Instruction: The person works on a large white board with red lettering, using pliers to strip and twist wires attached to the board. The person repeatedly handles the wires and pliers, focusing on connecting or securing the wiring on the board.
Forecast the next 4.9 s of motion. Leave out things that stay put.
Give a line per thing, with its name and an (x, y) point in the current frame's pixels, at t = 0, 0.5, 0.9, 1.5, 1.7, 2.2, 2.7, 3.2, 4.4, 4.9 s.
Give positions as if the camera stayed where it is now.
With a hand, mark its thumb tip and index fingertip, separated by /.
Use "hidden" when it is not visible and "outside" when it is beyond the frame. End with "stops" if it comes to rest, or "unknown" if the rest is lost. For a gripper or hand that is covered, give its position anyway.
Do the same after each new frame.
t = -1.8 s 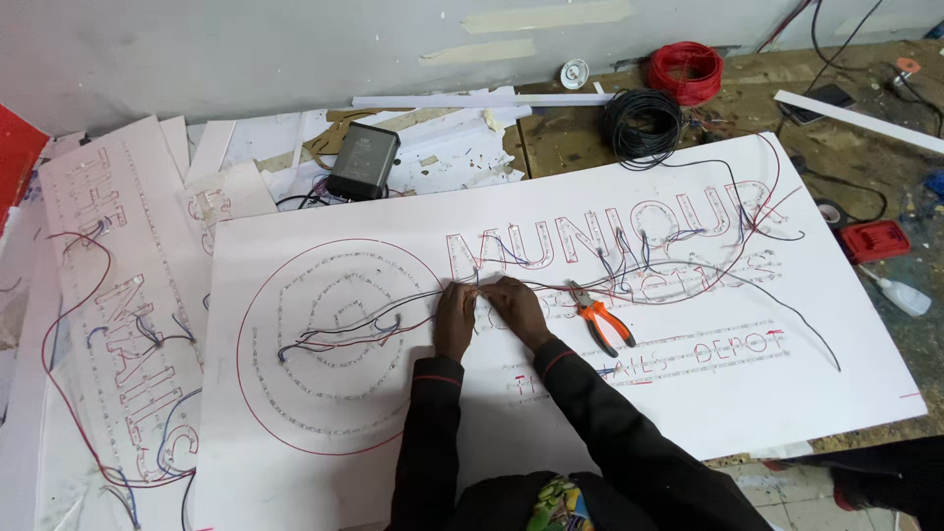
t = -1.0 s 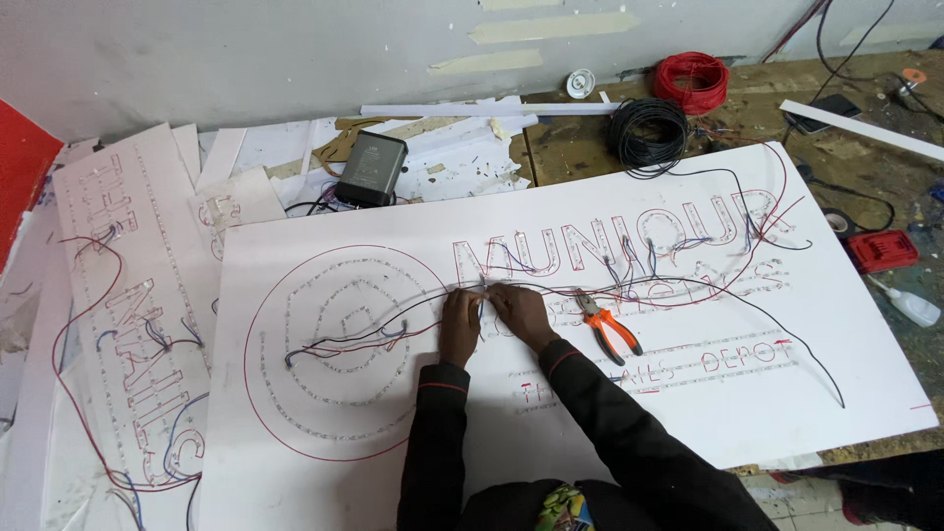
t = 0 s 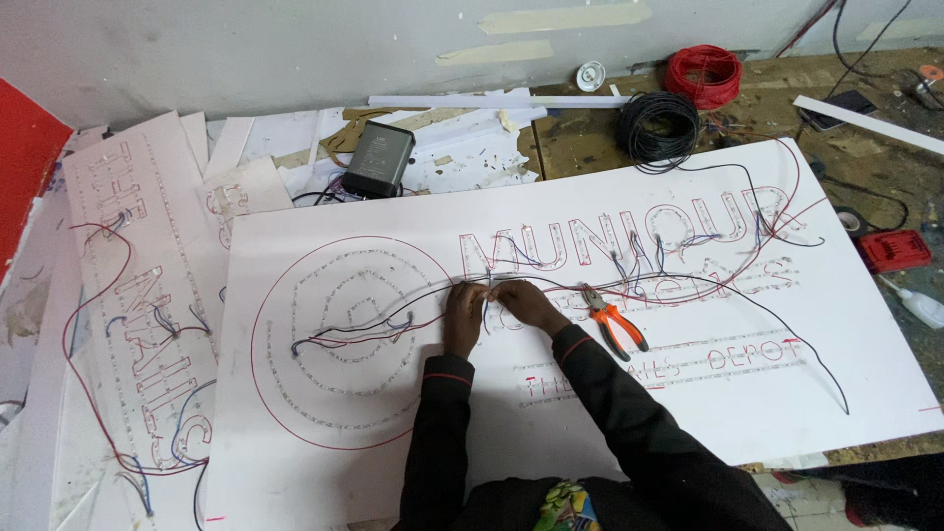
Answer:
left hand: (491, 288)/(495, 287) (487, 285)/(489, 291) (490, 286)/(482, 305) (496, 275)/(501, 291) (498, 268)/(496, 270) (494, 275)/(496, 277) (491, 284)/(482, 282) (494, 289)/(494, 281) (501, 288)/(493, 275) (496, 286)/(497, 286)
right hand: (485, 292)/(482, 301) (480, 294)/(481, 294) (497, 287)/(493, 290) (491, 274)/(499, 300) (490, 277)/(484, 289) (500, 291)/(491, 289) (503, 295)/(505, 299) (485, 275)/(487, 274) stops

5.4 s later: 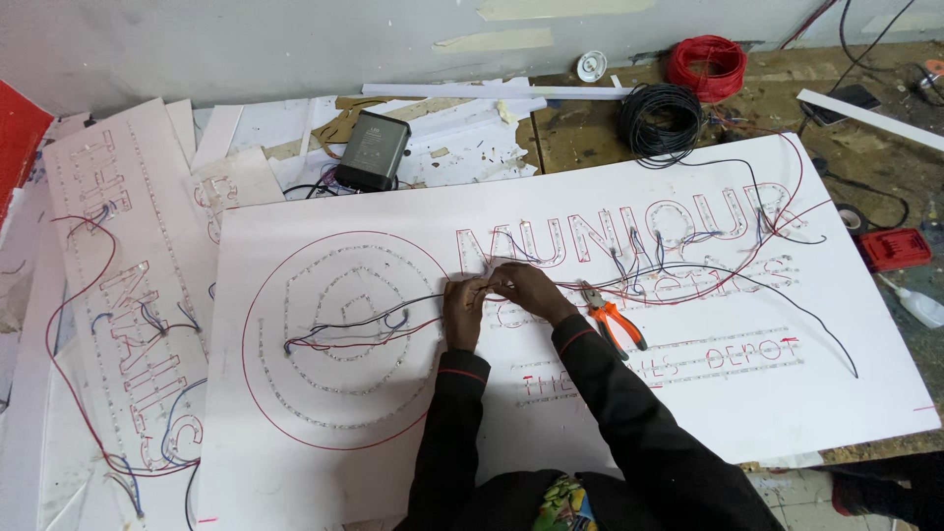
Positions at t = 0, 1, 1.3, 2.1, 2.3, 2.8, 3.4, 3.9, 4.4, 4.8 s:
right hand: (484, 293)/(485, 291) (487, 282)/(490, 281) (489, 272)/(486, 267) (480, 289)/(494, 301) (487, 280)/(486, 287) (481, 293)/(484, 293) (487, 290)/(482, 289) (490, 285)/(486, 291) (483, 290)/(478, 288) (486, 282)/(480, 277)

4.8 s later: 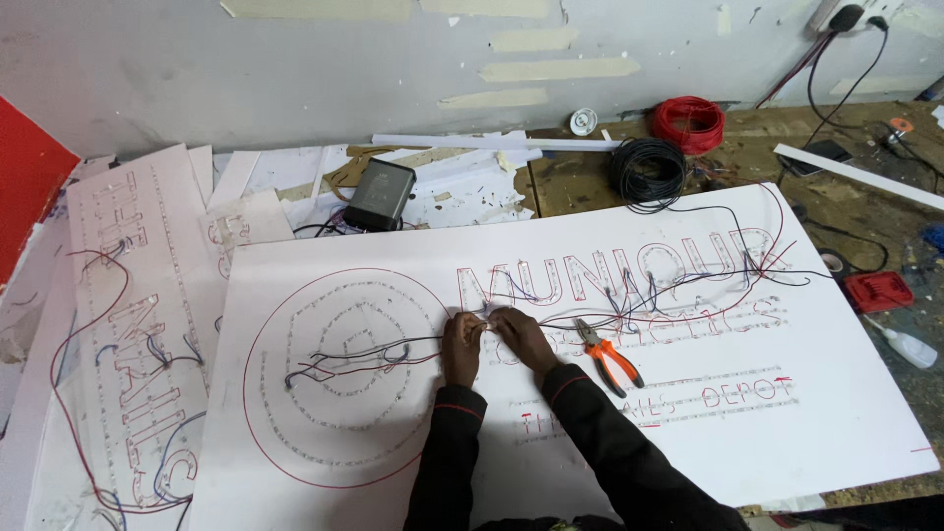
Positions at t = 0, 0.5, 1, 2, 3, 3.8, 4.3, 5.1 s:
bunch of red and black wires: (553, 322) (553, 323) (557, 320) (555, 324) (558, 326) (564, 328) (573, 321) (558, 318)
left hand: (491, 320)/(483, 315) (488, 322)/(480, 315) (488, 320)/(481, 312) (487, 319)/(472, 303) (490, 322)/(476, 309) (494, 345)/(489, 324) (498, 331)/(504, 313) (490, 326)/(500, 319)
right hand: (484, 320)/(479, 315) (481, 328)/(479, 327) (488, 330)/(480, 310) (476, 317)/(476, 317) (476, 321)/(477, 333) (502, 334)/(499, 328) (514, 327)/(507, 322) (506, 321)/(506, 317)

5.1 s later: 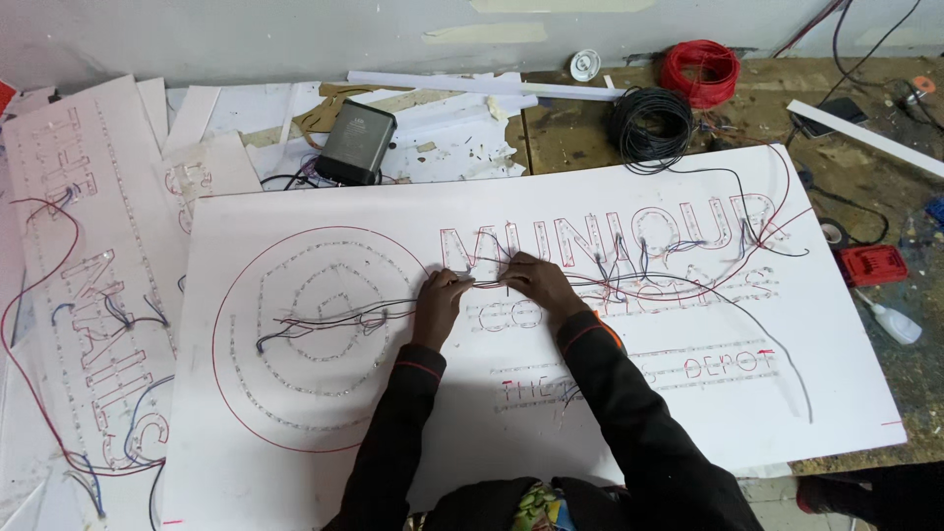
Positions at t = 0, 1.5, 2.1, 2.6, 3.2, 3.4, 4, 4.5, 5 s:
orange-handled pliers: (606, 329) (582, 317) (553, 322) (521, 298) (509, 287) (507, 285) (506, 277) (533, 285) (538, 318)
left hand: (474, 288)/(485, 281) (482, 302)/(490, 302) (485, 272)/(496, 272) (496, 269)/(498, 267) (469, 261)/(471, 241) (454, 257)/(456, 239) (464, 258)/(459, 237) (467, 257)/(475, 241) (502, 284)/(506, 285)
right hand: (491, 284)/(491, 279) (566, 323)/(583, 311) (546, 318)/(537, 332) (516, 299)/(512, 306) (499, 302)/(510, 294) (500, 306)/(513, 277) (510, 289)/(520, 285) (529, 301)/(539, 299) (523, 333)/(531, 338)

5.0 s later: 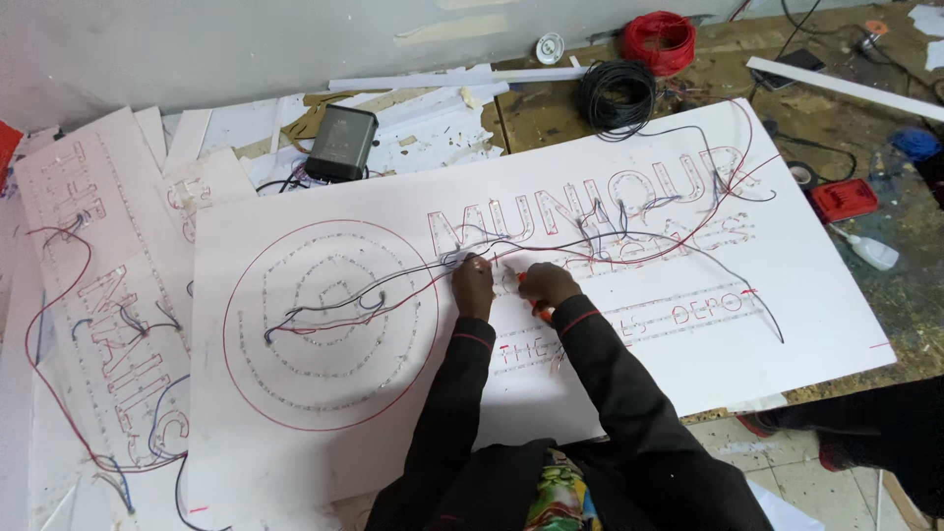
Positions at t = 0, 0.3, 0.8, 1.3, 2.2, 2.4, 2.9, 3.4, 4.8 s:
orange-handled pliers: (527, 283) (509, 272) (495, 252) (500, 250) (501, 253) (500, 250) (542, 266) (568, 270) (568, 270)
left hand: (491, 258)/(495, 259) (500, 257)/(495, 262) (452, 235)/(450, 218) (467, 240)/(456, 222) (470, 242)/(460, 226) (465, 243)/(457, 225) (454, 239)/(454, 232) (489, 253)/(470, 237) (481, 257)/(476, 243)
right hand: (516, 303)/(524, 308) (494, 294)/(514, 289) (497, 272)/(507, 269) (505, 260)/(515, 259) (509, 271)/(520, 261) (506, 264)/(515, 260) (521, 279)/(546, 267) (500, 264)/(492, 256) (475, 258)/(476, 258)

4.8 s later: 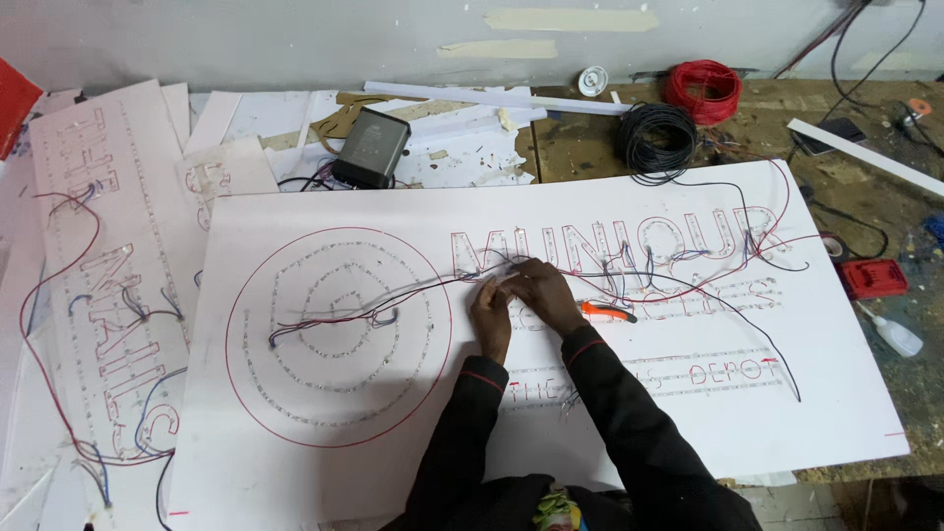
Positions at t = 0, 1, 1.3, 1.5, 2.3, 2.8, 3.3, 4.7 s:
left hand: (503, 285)/(500, 269) (516, 284)/(519, 283) stops

